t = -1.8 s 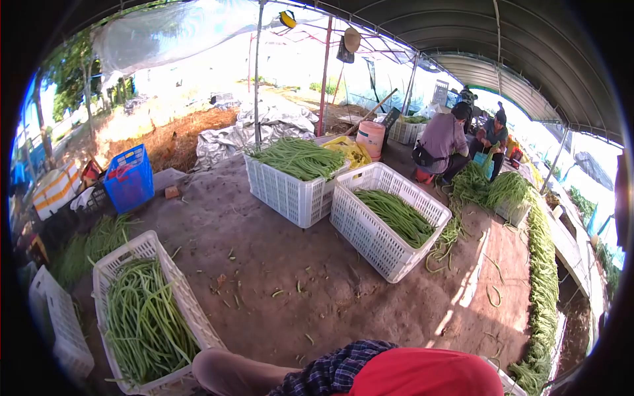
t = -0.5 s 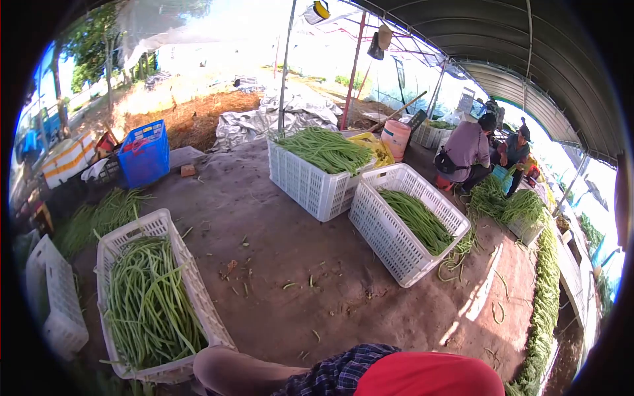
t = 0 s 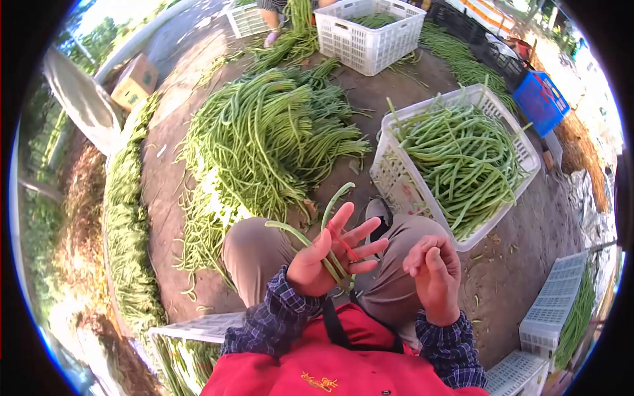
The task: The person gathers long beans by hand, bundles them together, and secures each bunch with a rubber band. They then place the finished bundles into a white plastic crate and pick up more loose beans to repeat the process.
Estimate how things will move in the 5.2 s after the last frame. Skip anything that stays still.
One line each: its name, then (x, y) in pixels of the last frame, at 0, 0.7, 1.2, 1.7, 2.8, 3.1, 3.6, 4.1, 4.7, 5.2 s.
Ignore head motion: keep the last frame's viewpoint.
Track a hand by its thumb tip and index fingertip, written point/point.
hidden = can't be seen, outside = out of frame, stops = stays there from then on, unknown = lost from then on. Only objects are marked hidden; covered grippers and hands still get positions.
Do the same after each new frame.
a few loose long green beans: (329, 252) (235, 223) (200, 184) (225, 174) (273, 169) (270, 161) (265, 145) (301, 129) (249, 147) (239, 140)
left hand: (327, 230)/(352, 203) (208, 187)/(251, 166) (193, 159)/(215, 147) (229, 177)/(252, 173) (270, 189)/(286, 190) (266, 178)/(285, 179) (254, 160)/(273, 161) (193, 149)/(209, 136) (199, 140)/(231, 129) (183, 141)/(213, 125)
right hand: (431, 252)/(420, 251) (284, 216)/(284, 212) (231, 160)/(231, 155) (229, 135)/(223, 147) (263, 163)/(260, 175) (263, 159)/(257, 169) (263, 132)/(255, 141) (346, 68)/(334, 72) (239, 154)/(235, 145) (235, 145)/(238, 146)

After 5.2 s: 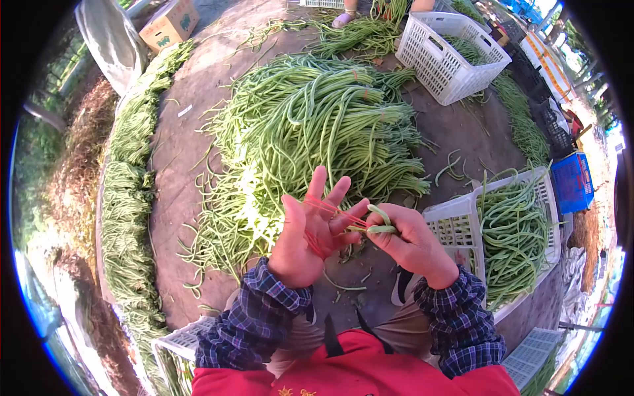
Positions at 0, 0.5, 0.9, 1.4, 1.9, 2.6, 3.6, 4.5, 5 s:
bundle of long green beans: (327, 107) (327, 107) (327, 107) (327, 107) (327, 107) (315, 75) hidden hidden outside
a few loose long green beans: (378, 225) (357, 255) (341, 265) (378, 171) (359, 138) (360, 143) (488, 325) (356, 253) (375, 333)
red rubber band: hidden hidden hidden (355, 72) (355, 72) (375, 85) (416, 359) (268, 208) (151, 209)
left hand: (281, 195)/(326, 168) (296, 212)/(324, 163) (279, 205)/(303, 159) (329, 238)/(300, 179) (326, 225)/(315, 180) (363, 261)/(354, 222) (409, 362)/(366, 261) (328, 254)/(308, 222) (214, 243)/(232, 214)
right hand: (372, 233)/(372, 232) (349, 273)/(340, 258) (343, 274)/(329, 258) (398, 115)/(388, 116) (362, 83)/(362, 90) (369, 99)/(376, 100) (434, 365)/(419, 290) (345, 257)/(354, 243) (383, 340)/(390, 323)

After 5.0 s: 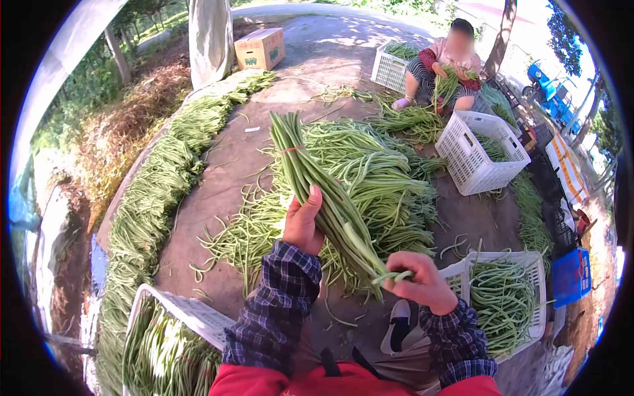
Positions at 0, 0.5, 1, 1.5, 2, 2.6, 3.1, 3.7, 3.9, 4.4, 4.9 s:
bundle of long green beans: (322, 203) (308, 205) (339, 219) (381, 228) (414, 228) (406, 232) (370, 224) (388, 236) (382, 233) (382, 221) (377, 223)
a few loose long green beans: (390, 276) (539, 331) (543, 307) (452, 237) (451, 230) (433, 228) (500, 303) (509, 288) (487, 264) (402, 252) (406, 258)
red rubber band: (291, 149) (281, 147) (331, 156) (399, 184) (427, 203) (408, 196) (359, 168) (376, 186) (370, 182) (376, 179) (367, 184)
left hand: (314, 187)/(325, 181) (287, 186)/(312, 168) (318, 195)/(355, 179) (373, 215)/(404, 207) (391, 222)/(404, 212) (397, 231)/(414, 224) (354, 192)/(387, 193) (383, 205)/(403, 214) (380, 200)/(395, 210) (381, 198)/(393, 206) (367, 194)/(389, 201)

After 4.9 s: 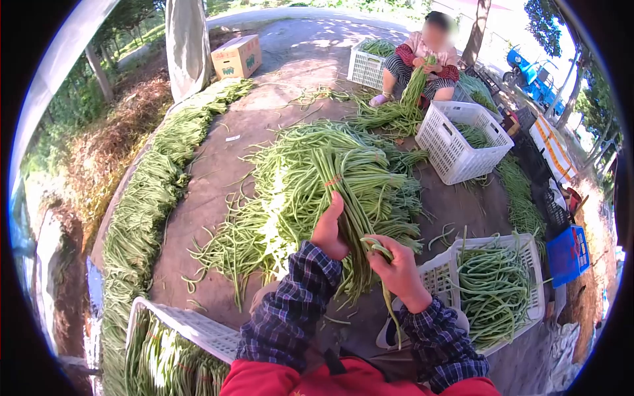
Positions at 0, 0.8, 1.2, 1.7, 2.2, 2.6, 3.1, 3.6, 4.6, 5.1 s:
bundle of long green beans: (347, 218) (357, 226) (365, 231) (364, 226) (354, 235) (342, 222) (366, 224) (378, 221) (361, 208) (358, 221)
a few loose long green beans: (379, 250) (551, 296) (588, 263) (566, 299) (432, 245) (366, 201) hidden hidden hidden hidden
red rubber band: (333, 181) (339, 194) (343, 202) (347, 208) (347, 208) (341, 217) (366, 212) (379, 213) (361, 203) (363, 217)
left hand: (334, 190)/(358, 196) (356, 213)/(359, 204) (366, 221)/(363, 204) (370, 224)/(370, 207) (358, 228)/(373, 215) (350, 234)/(357, 215) (372, 231)/(381, 226) (391, 238)/(389, 225) (375, 226)/(366, 206) (355, 235)/(354, 215)
right hand: (373, 256)/(368, 241) (605, 249)/(604, 240) (610, 229)/(614, 220) (598, 260)/(601, 251) (453, 198)/(422, 205) (363, 202)/(350, 200) (390, 197)/(366, 208) (397, 205)/(386, 203) (375, 210)/(375, 201) (387, 235)/(389, 234)

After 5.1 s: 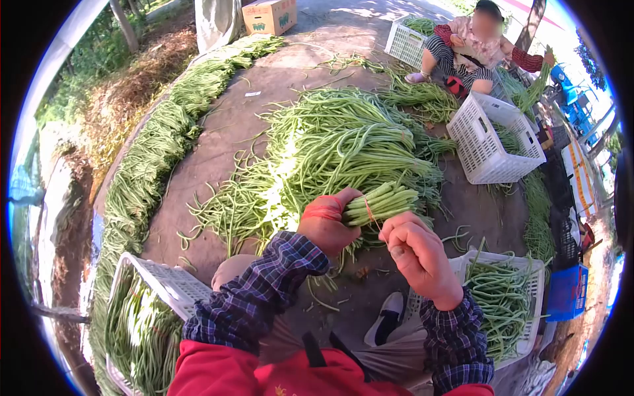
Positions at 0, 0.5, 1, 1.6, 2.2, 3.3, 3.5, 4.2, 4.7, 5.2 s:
bundle of long green beans: (367, 210) (357, 239) (330, 219) (345, 196) (332, 192) (387, 236) (392, 242) (389, 277) (377, 309) (364, 321)
red rubber band: (371, 212) (414, 242) (423, 221) (370, 212) (381, 211) (433, 232) (435, 234) (410, 268) (396, 294) (378, 308)
left hand: (359, 226)/(363, 202) (342, 240)/(354, 221) (350, 240)/(351, 210) (363, 216)/(362, 196) (349, 210)/(344, 194) (383, 278)/(397, 255) (391, 280)/(401, 260) (392, 253)/(403, 246) (381, 285)/(390, 279) (370, 293)/(365, 290)
right hand: (397, 242)/(399, 241) (437, 248)/(446, 251) (451, 212)/(436, 205) (393, 215)/(382, 188) (427, 203)/(427, 175) (390, 248)/(407, 161) (392, 236)/(399, 175) (379, 301)/(360, 282) (369, 331)/(348, 317) (358, 341)/(335, 325)

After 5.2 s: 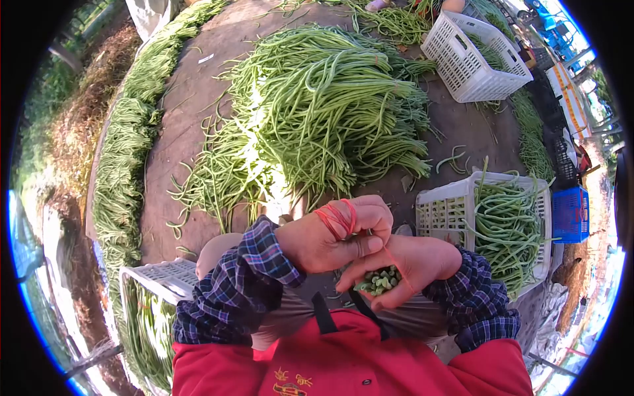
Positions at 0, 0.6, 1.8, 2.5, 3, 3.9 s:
bundle of long green beans: (379, 280) (393, 221) (407, 199) (394, 308) (363, 362) (417, 312)
red rubber band: (394, 262) (386, 221) (405, 215) hidden hidden (409, 321)
left hand: (381, 246)/(373, 244) (361, 230)/(358, 221) (423, 236)/(426, 186) (399, 337)/(424, 283) (377, 359)/(405, 343) (391, 367)/(398, 259)
right hand: (378, 305)/(347, 292) (392, 201)/(395, 179) (495, 152)/(452, 92) (453, 342)/(359, 259) outside/(341, 352) (387, 346)/(385, 314)

